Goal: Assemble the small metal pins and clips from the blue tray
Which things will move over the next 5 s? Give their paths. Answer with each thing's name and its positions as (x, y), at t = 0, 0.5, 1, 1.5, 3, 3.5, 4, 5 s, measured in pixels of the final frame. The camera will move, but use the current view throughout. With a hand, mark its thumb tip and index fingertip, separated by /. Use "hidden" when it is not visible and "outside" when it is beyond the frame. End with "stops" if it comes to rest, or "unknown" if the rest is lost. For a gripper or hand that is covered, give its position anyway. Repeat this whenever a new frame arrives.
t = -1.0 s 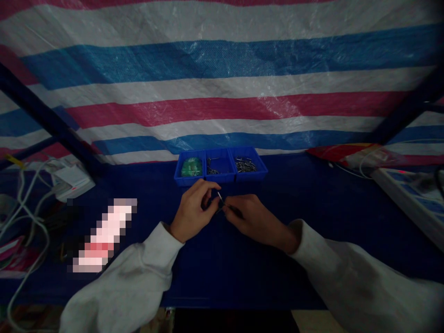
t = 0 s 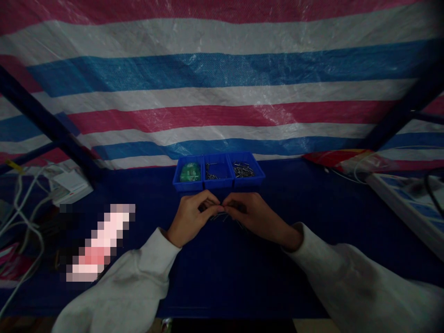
small metal pin: hidden hidden hidden hidden (217, 201) (217, 205) (217, 203) (227, 189)
left hand: (224, 206)/(221, 205) (211, 200)/(217, 192) (205, 198)/(204, 203) (199, 212)/(201, 207) (215, 200)/(214, 199) (213, 207)/(217, 207) (212, 202)/(216, 195) (224, 185)/(227, 173)
right hand: (226, 207)/(223, 212) (248, 162)/(249, 160) (223, 214)/(219, 208) (221, 216)/(218, 213) (220, 206)/(217, 206) (221, 208)/(220, 210) (221, 206)/(220, 208) (229, 193)/(229, 199)

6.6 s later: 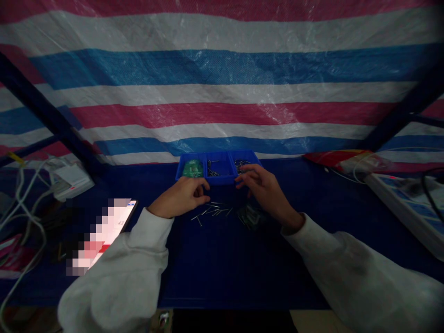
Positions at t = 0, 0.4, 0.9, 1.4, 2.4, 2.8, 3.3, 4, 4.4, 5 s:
small metal pin: (200, 222) (200, 223) hidden hidden hidden (223, 197) stops
left hand: (210, 199)/(211, 190) (199, 225)/(200, 210) (206, 213)/(207, 214) (209, 215)/(209, 214) (212, 198)/(218, 193) (219, 198)/(223, 195) (222, 200)/(224, 198) (227, 198)/(226, 197) (225, 199)/(227, 195) (221, 197)/(224, 198)
right hand: (241, 176)/(239, 170) (224, 212)/(220, 210) (226, 211)/(222, 210) (225, 212)/(221, 210) (225, 209)/(222, 204) (228, 202)/(224, 199) (226, 201)/(223, 204) (226, 199)/(224, 201) (227, 199)/(227, 202) (225, 198)/(227, 205)

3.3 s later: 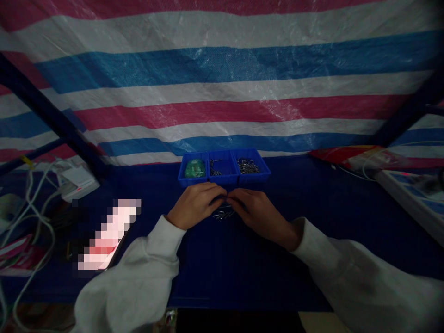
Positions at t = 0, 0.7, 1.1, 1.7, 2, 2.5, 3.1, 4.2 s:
left hand: (224, 200)/(227, 198) (230, 198)/(229, 197) (227, 198)/(230, 194) (224, 197)/(227, 197) (224, 192)/(229, 185) (229, 195)/(229, 189) (229, 190)/(234, 190) (217, 189)/(220, 186)
right hand: (229, 201)/(226, 203) (229, 199)/(227, 200) (230, 198)/(230, 202) (228, 198)/(230, 204) (233, 188)/(233, 194) (232, 191)/(232, 191) (231, 195)/(227, 191) (231, 177)/(228, 172)

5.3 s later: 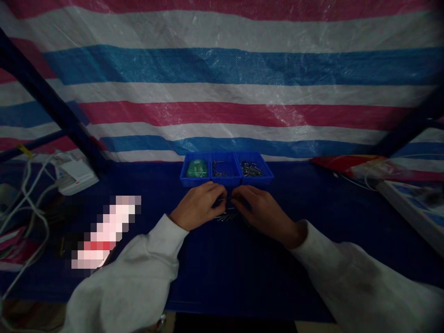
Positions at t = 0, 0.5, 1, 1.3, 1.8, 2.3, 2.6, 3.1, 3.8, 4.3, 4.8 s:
left hand: (224, 202)/(225, 200) (224, 195)/(231, 194) (225, 195)/(231, 187) (230, 195)/(234, 193) (226, 197)/(234, 192) (229, 198)/(229, 197) (230, 201)/(229, 201) (226, 197)/(233, 191) (231, 195)/(235, 198) (218, 188)/(222, 175) (214, 188)/(220, 175)
right hand: (234, 201)/(231, 199) (234, 200)/(234, 207) (230, 199)/(232, 202) (229, 200)/(228, 204) (232, 197)/(234, 200) (236, 195)/(232, 195) (236, 196)/(233, 195) (236, 196)/(234, 191) (233, 198)/(228, 195) (255, 173)/(252, 176) (249, 175)/(245, 173)

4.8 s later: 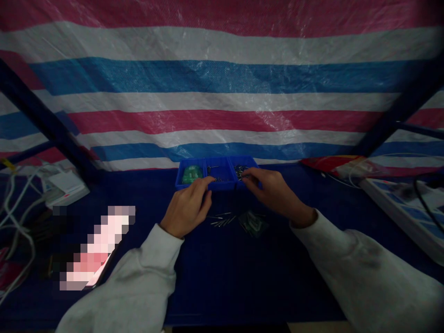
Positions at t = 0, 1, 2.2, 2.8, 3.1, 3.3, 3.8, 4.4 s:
left hand: (211, 195)/(216, 181) (209, 213)/(207, 216) (222, 204)/(229, 202) (222, 204)/(230, 192) (222, 204)/(231, 194) (223, 207)/(233, 203) (229, 209)/(235, 210) (224, 204)/(230, 200)
right hand: (244, 180)/(240, 178) (230, 210)/(227, 209) (228, 207)/(228, 214) (228, 207)/(228, 211) (231, 206)/(228, 207) (233, 206)/(228, 204) (230, 208)/(225, 209) (228, 208)/(229, 216)

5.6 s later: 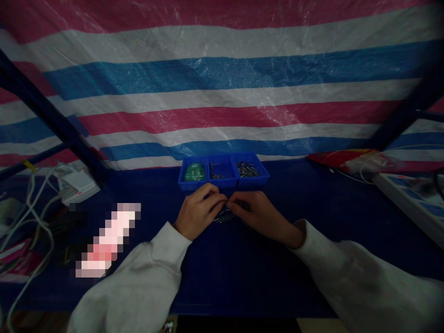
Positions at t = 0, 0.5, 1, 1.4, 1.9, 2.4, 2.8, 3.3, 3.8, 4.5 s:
left hand: (223, 202)/(228, 200) (226, 201)/(226, 204) (220, 195)/(222, 183) (213, 192)/(218, 189) (215, 198)/(219, 197) (223, 203)/(224, 202) (224, 203)/(224, 204) (222, 201)/(227, 197) (225, 206)/(226, 201) (229, 200)/(234, 196)
right hand: (227, 204)/(229, 211) (230, 203)/(225, 203) (242, 186)/(240, 186) (247, 178)/(246, 173) (232, 210)/(230, 211) (236, 204)/(233, 206) (233, 202)/(231, 202) (230, 206)/(230, 209) (228, 207)/(230, 213) (227, 206)/(225, 208)

